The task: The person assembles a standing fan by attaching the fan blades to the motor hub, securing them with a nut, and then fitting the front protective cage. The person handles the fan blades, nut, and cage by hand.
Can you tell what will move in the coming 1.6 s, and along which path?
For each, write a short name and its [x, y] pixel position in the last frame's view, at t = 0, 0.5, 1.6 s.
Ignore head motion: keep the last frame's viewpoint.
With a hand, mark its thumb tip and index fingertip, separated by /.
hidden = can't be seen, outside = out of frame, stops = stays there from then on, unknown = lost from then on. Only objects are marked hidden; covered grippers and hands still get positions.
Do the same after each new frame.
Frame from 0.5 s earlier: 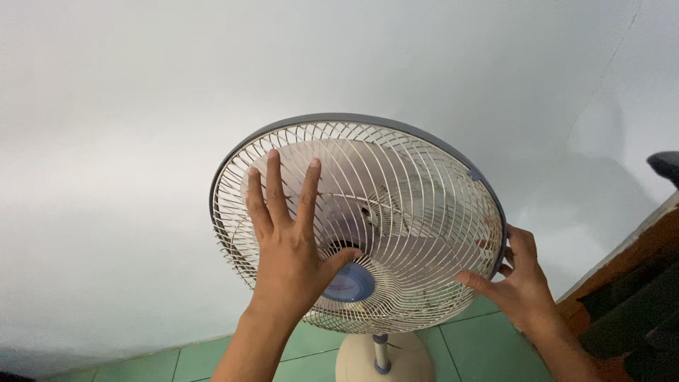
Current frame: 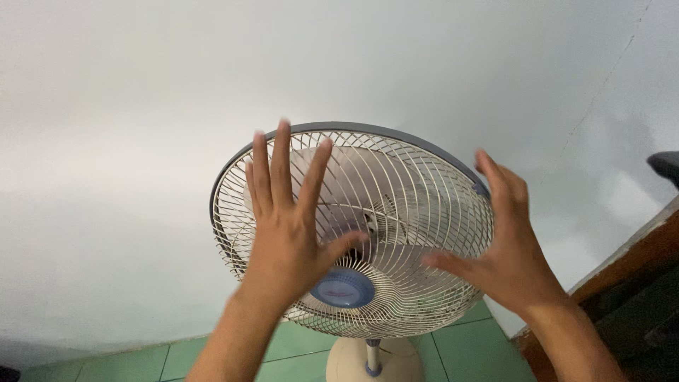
white wire front fan cage with blue center cap: [353, 235] [344, 224] [322, 214]
left hand: [368, 242]/[327, 140] [345, 217]/[323, 106] [352, 219]/[333, 149]
right hand: [428, 263]/[483, 161] [385, 223]/[421, 126] [374, 231]/[383, 165]

